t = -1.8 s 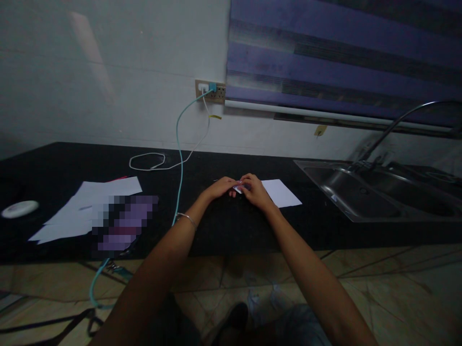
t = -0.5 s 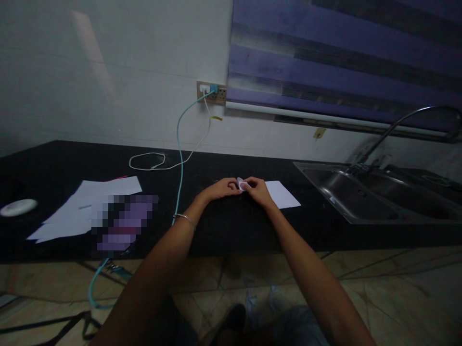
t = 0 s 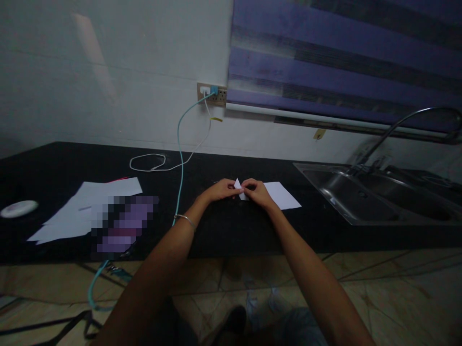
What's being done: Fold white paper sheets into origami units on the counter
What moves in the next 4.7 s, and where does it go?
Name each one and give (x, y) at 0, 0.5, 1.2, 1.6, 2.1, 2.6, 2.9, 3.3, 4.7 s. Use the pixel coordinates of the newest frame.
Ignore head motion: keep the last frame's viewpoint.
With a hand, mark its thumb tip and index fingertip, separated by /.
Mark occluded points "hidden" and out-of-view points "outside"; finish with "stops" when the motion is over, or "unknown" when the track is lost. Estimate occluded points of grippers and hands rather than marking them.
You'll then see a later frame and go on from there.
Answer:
small folded white paper triangle: (240, 189) (249, 180) (258, 169) (263, 169) stops
white paper sheet: (282, 195) (282, 195) (282, 195) (282, 195) (285, 202) (295, 206) (297, 207) (292, 207) (303, 211)
small stack of white paper: (282, 196) (282, 196) (282, 196) (282, 196) (288, 204) (299, 209) (300, 210) (295, 211) (307, 213)
right hand: (242, 188)/(242, 189) (251, 178)/(250, 180) (263, 170)/(259, 171) (266, 164)/(264, 160) (279, 201)/(278, 192) (288, 203)/(287, 196) (285, 205)/(288, 199) (289, 204)/(289, 207) (297, 207)/(295, 204)

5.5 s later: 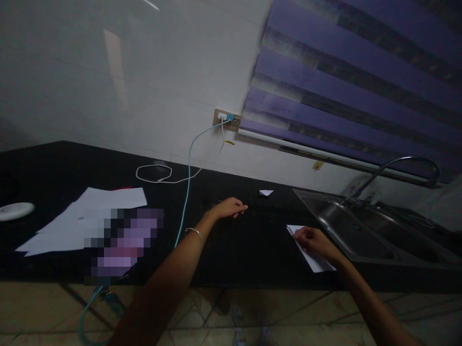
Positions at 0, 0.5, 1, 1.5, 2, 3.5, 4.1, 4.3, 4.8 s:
white paper sheet: (310, 248) (306, 221) (244, 205) (246, 212) (254, 224) (252, 204) stops
left hand: (248, 207)/(242, 215) (248, 202)/(245, 210) (232, 183)/(245, 193) (240, 192)/(251, 204) (253, 213)/(254, 218) (251, 211)/(249, 209) stops
right hand: (296, 236)/(296, 238) (309, 210)/(310, 214) (257, 200)/(257, 203) (257, 202)/(256, 200) (257, 202)/(255, 197) (258, 201)/(256, 208) (257, 201)/(256, 208) (258, 201)/(256, 208) (253, 204)/(251, 211)

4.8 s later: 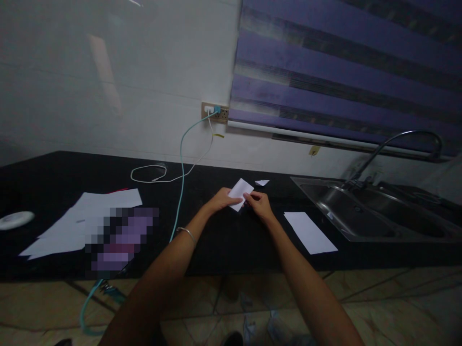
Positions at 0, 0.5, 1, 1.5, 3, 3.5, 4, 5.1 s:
left hand: (243, 201)/(241, 200) (240, 196)/(237, 201) (240, 201)/(238, 203) (238, 200)/(236, 204) (241, 203)/(239, 205) (240, 199)/(239, 202) (240, 196)/(232, 212) (241, 196)/(239, 205)

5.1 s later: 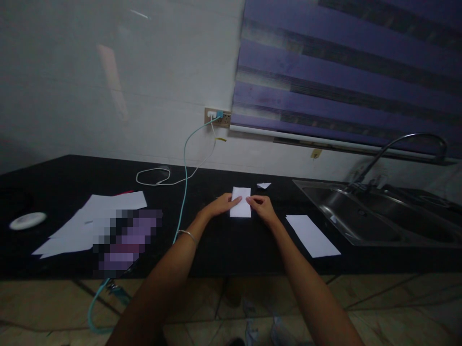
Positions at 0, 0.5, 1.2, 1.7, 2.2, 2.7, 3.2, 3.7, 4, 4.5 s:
left hand: (243, 199)/(241, 208) (241, 197)/(242, 198) (241, 196)/(238, 211) (239, 192)/(238, 204) (238, 191)/(236, 205) (240, 197)/(236, 204) (237, 199)/(241, 196) (244, 201)/(241, 207) (243, 199)/(240, 203) (245, 200)/(237, 215)

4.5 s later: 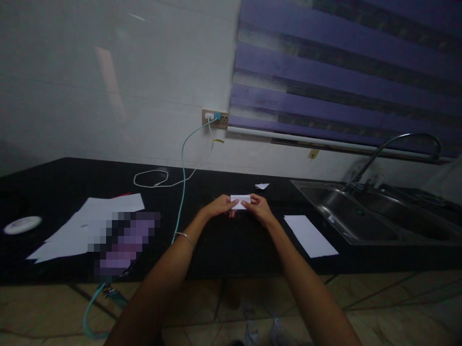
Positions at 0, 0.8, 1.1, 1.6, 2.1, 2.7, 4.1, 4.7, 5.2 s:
left hand: (243, 201)/(234, 216) (242, 202)/(240, 212) (242, 201)/(239, 209) (239, 198)/(234, 208) (239, 198)/(233, 209) (240, 202)/(233, 213) (241, 201)/(239, 210) (244, 211)/(249, 203) (237, 198)/(243, 195)

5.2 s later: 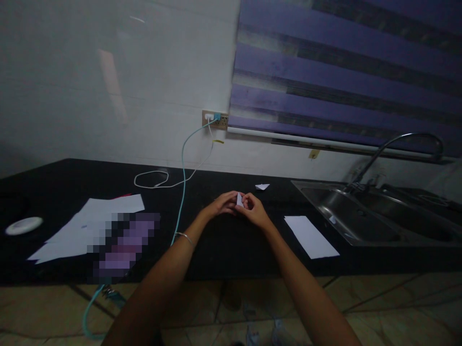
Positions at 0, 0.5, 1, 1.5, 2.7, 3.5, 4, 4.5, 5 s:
right hand: (237, 207)/(244, 205) (239, 205)/(242, 206) (247, 197)/(246, 200) stops

